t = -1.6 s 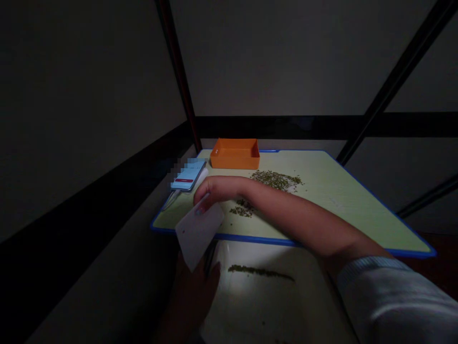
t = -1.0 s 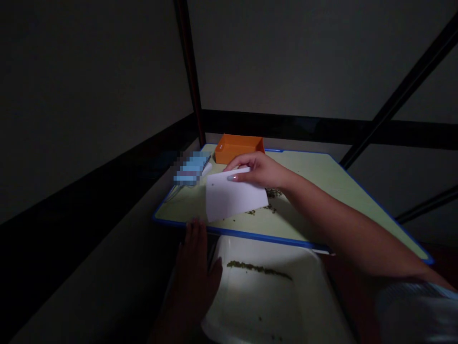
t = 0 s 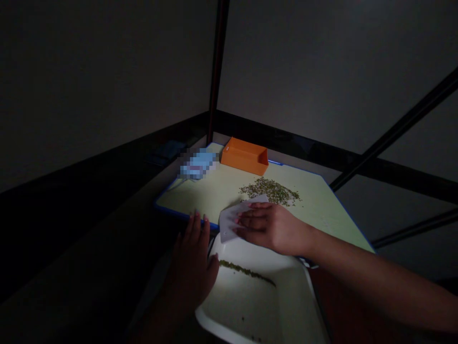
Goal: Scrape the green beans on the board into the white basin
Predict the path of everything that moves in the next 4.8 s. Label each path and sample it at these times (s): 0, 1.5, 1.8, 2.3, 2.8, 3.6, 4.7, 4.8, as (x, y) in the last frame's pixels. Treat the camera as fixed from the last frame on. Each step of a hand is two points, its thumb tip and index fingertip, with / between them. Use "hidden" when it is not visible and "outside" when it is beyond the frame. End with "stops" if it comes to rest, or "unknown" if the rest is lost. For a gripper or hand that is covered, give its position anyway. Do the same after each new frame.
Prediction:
white plastic scraper: (236, 218) (251, 205) (250, 207) (258, 215) (273, 198) (275, 203) stops
pile of green mung beans: (268, 191) (268, 191) (268, 191) (268, 191) (261, 209) (256, 198) stops
left hand: (210, 252)/(208, 221) (210, 247)/(205, 219) (210, 247)/(205, 219) (208, 247)/(205, 218) (212, 245)/(202, 219) (220, 248)/(208, 218) stops
right hand: (245, 238)/(237, 236) (252, 195)/(247, 190) (252, 199)/(247, 194) (258, 204)/(253, 199) (275, 185)/(270, 181) (275, 191)/(269, 187) stops

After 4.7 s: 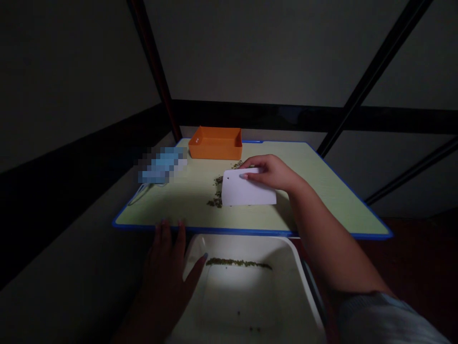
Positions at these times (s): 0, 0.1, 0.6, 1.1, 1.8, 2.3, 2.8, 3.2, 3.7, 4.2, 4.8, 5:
white plastic scraper: (248, 188) (243, 189) (245, 189) (245, 190) (242, 189) (242, 192) (248, 193) (249, 188) (239, 192) (235, 191) stops
pile of green mung beans: (218, 191) (214, 191) (214, 192) (214, 191) (212, 189) (214, 191) (222, 187) (220, 189) (213, 191) (262, 165) stops
right hand: (242, 176)/(238, 174) (242, 177)/(237, 174) (242, 176)/(238, 173) (241, 178)/(237, 175) (238, 177)/(233, 174) (237, 180)/(232, 175) (242, 179)/(238, 178) (244, 177)/(241, 175) (237, 181)/(239, 182) (232, 181)/(233, 181) stops

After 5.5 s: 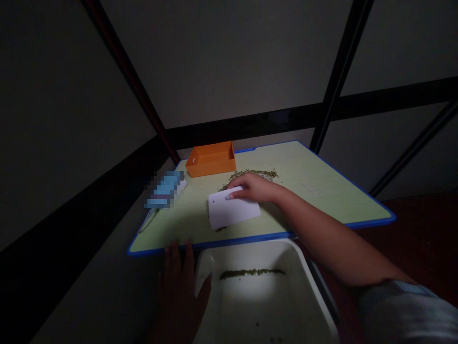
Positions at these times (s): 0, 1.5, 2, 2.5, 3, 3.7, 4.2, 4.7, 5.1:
white plastic scraper: (233, 207) (234, 216) (237, 218) (238, 221) (238, 197) (241, 202) stops
pile of green mung beans: (253, 175) (247, 179) (247, 179) (247, 179) (219, 215) (217, 200) stops
right hand: (228, 199)/(227, 197) (230, 209)/(231, 206) (233, 209)/(237, 207) (234, 210)/(241, 206) (234, 177)/(241, 185) (235, 186)/(240, 190) stops

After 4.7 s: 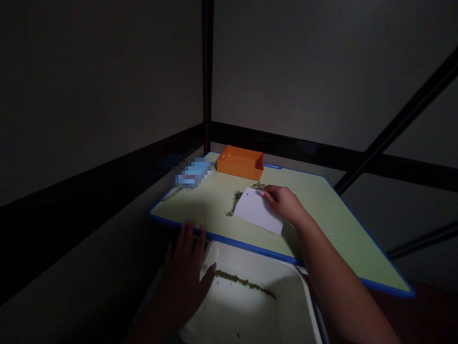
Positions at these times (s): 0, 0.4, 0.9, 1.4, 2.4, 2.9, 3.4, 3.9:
white plastic scraper: (258, 210) (257, 209) (254, 207) (255, 208) (267, 217) (259, 207) stops
pile of green mung beans: (238, 199) (237, 199) (233, 201) (234, 200) (247, 194) (238, 197) stops

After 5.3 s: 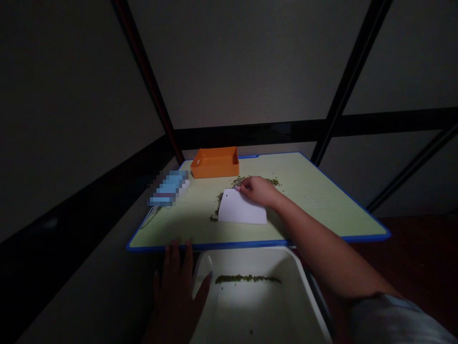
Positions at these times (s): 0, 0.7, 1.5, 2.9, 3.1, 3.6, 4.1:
white plastic scraper: (242, 207) (238, 205) (238, 206) (234, 207) (231, 208) (231, 212) (225, 206)
pile of green mung beans: (220, 202) (266, 183) (264, 183) (259, 189) stops
right hand: (239, 188)/(245, 196) (236, 186)/(241, 194) (234, 188)/(240, 195) (227, 191)/(236, 197) (224, 193)/(232, 198) (224, 197)/(232, 201) (224, 190)/(232, 195)

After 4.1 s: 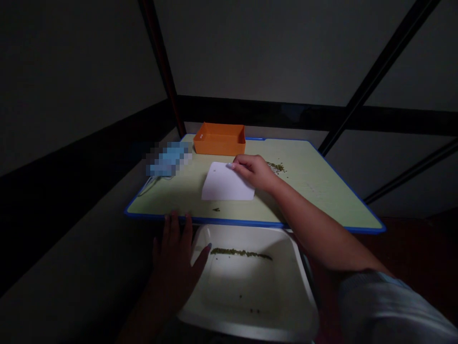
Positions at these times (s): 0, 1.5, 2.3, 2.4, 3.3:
white plastic scraper: (227, 183) (219, 196) (222, 202) (223, 203) (261, 165)
right hand: (228, 167)/(234, 174) (212, 179)/(220, 179) (216, 185)/(220, 182) (217, 186)/(221, 183) (262, 145)/(271, 154)

